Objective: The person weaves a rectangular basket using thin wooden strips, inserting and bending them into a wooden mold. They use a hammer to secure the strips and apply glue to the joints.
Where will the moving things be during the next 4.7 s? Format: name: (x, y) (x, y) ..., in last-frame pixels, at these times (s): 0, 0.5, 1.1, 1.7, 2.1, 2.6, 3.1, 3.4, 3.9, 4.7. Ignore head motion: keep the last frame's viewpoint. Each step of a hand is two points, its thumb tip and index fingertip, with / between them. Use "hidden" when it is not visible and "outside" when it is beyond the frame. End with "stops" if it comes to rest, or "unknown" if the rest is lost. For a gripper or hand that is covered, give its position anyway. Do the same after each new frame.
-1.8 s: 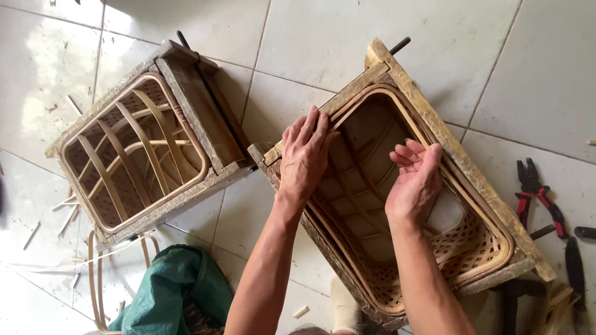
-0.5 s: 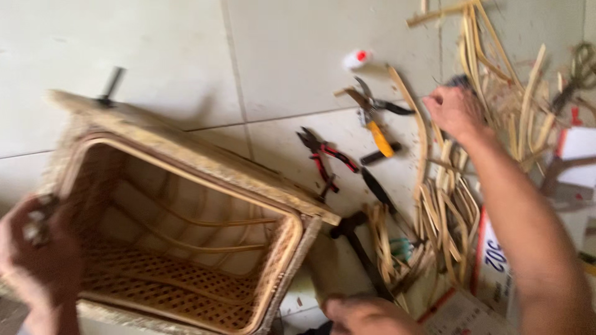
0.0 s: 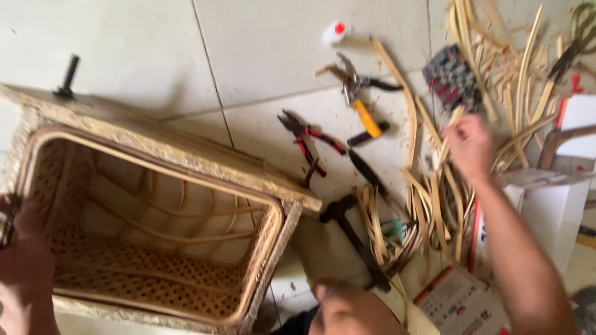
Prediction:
wooden mold with woven basket: (149, 219) (175, 214) (157, 218) (158, 221) (156, 223) (166, 220) (166, 220) (185, 209) (191, 218) (230, 206)
long pale thin wooden strip: (440, 163) (423, 166) (162, 173) (162, 187) (158, 192) (173, 187) (200, 186) (168, 174) stops
left hand: (34, 218)/(22, 220) (44, 192)/(24, 180) (36, 199)/(7, 184) (44, 197)/(14, 182) (34, 203)/(4, 188) (42, 210)/(18, 177) (52, 212)/(47, 175) (64, 212)/(26, 209) (89, 274)/(72, 285) (124, 297)/(102, 316)
right hand: (445, 127)/(453, 124) (421, 82)/(409, 69) (23, 133)/outside (32, 158)/(7, 142) (32, 184)/(6, 165) (64, 197)/(55, 181) (98, 197)/(94, 181) (318, 240)/(328, 227) (308, 175)/(307, 160) (327, 218)/(326, 212)

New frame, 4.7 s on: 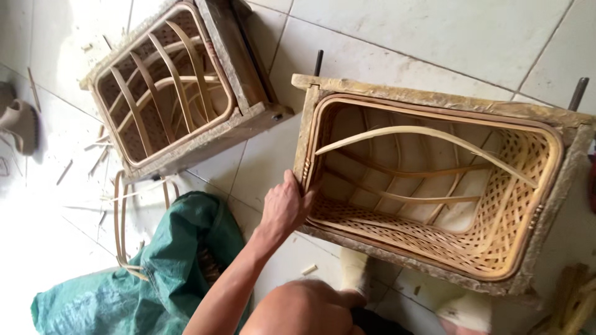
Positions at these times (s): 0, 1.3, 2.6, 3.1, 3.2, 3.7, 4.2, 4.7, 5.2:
wooden mold with woven basket: (433, 186) (425, 170) (409, 158) (422, 157) (426, 160) (406, 168) (393, 181) stops
dark ball-peen hammer: hidden (350, 200) (329, 143) (303, 212) (307, 212) (554, 223) outside outside outside
left hand: (315, 188)/(292, 187) (306, 168)/(291, 153) (307, 158)/(284, 137) (321, 146)/(296, 134) (321, 147)/(296, 133) (379, 244)/(374, 203) (405, 268)/(423, 247) (502, 127)/(494, 65) (501, 130)/(467, 91)
right hand: (562, 289)/(548, 278) (346, 176)/(326, 197) (312, 161)/(310, 133) (297, 230)/(294, 201) (302, 223)/(299, 194) (561, 265)/(567, 228) outside/(594, 270) outside/(595, 131) outside

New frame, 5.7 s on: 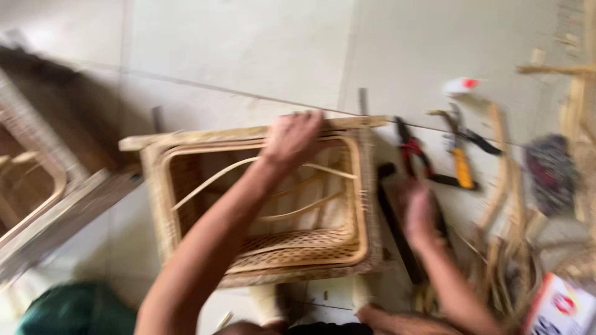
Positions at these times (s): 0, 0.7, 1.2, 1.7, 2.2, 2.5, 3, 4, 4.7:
red and black pliers: (410, 149) (395, 196) (358, 186) (358, 180) (375, 169) (356, 160) (223, 169) (238, 201) (239, 202)
left hand: (331, 140)/(317, 130) (343, 115)/(337, 104) (347, 117)/(342, 102) (349, 116)/(346, 110) (332, 117)/(328, 111) (328, 122)/(332, 107) (170, 177)/(151, 155) (172, 239)/(169, 210) (174, 249)/(171, 217)
right hand: (419, 180)/(410, 186) (405, 218)/(385, 205) (351, 208)/(339, 189) (356, 203)/(340, 195) (369, 196)/(363, 209) (343, 207)/(337, 211) (224, 206)/(233, 193) (237, 233)/(250, 218) (235, 244)/(250, 235)

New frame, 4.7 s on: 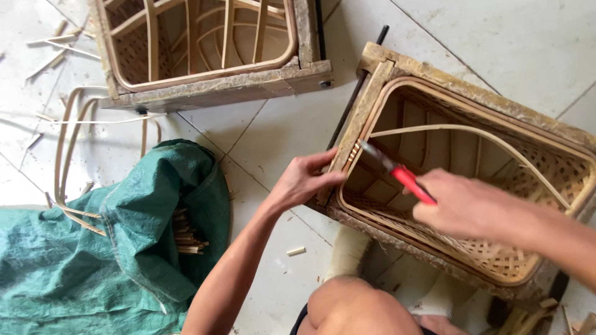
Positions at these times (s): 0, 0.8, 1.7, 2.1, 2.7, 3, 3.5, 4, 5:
long tan thin wooden strip: hidden hidden hidden hidden outside (525, 147) (476, 157) (489, 175) (477, 172)
red and black pliers: (399, 172) (560, 283) (531, 263) stops
left hand: (343, 178)/(337, 149) (392, 265)/(417, 249) (300, 170)/(287, 143) (282, 151)/(270, 133) (361, 160)/(343, 132) (373, 149)/(362, 116) (370, 147)/(363, 115) (368, 154)/(387, 134) (306, 143)/(303, 123)
right hand: (423, 210)/(429, 210) (548, 305)/(553, 312) outside outside outside (475, 121)/(456, 96) (431, 147)/(410, 129) (414, 157)/(392, 142) outside

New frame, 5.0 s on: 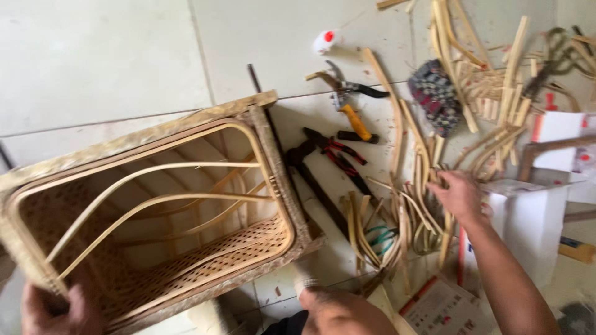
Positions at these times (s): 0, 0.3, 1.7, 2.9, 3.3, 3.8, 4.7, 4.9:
long thin curved wooden strip: (449, 219) (443, 188) (139, 243) (168, 225) (163, 237) stops
left hand: (82, 283)/(55, 277) (100, 289)/(54, 288) (77, 299)/(49, 290) (100, 288)/(54, 277) (133, 195)/(43, 158) (198, 151)/(155, 141) (189, 155)/(140, 136) (186, 192)/(141, 142)
right hand: (436, 184)/(445, 174) (412, 158)/(412, 141) (71, 301)/(60, 293) (115, 263)/(85, 234) (225, 135)/(219, 115) (232, 124)/(224, 110) (403, 155)/(406, 149) (388, 195)/(395, 183)

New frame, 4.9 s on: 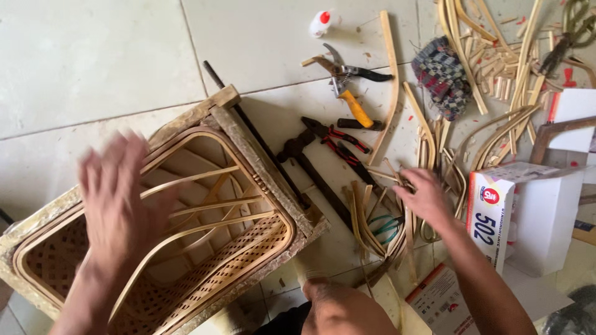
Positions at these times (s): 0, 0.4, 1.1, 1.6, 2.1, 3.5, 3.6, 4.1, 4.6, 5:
short wide curved wooden strip: hidden hidden (435, 160) (308, 185) (234, 180) (244, 200) (242, 201) (239, 190) stops
short wide yellowish wooden strip: hidden hidden hidden hidden hidden hidden hidden hidden (375, 197) (307, 199)
left hand: (196, 187)/(152, 141) (256, 303)/(243, 249) (247, 284)/(247, 246) (276, 257)/(279, 247) (266, 242)/(266, 205) (202, 161)/(196, 126) (204, 166)/(197, 130) (180, 185)/(184, 148) (220, 310)/(220, 270) (232, 297)/(223, 263)
right hand: (399, 186)/(406, 173) (432, 160)/(439, 147) (448, 166)/(451, 163) (306, 115)/(303, 104) (211, 96)/(202, 85) (214, 167)/(206, 145) (210, 169)/(201, 148) (252, 160)/(246, 147) (379, 194)/(381, 192) (307, 163)/(305, 138)

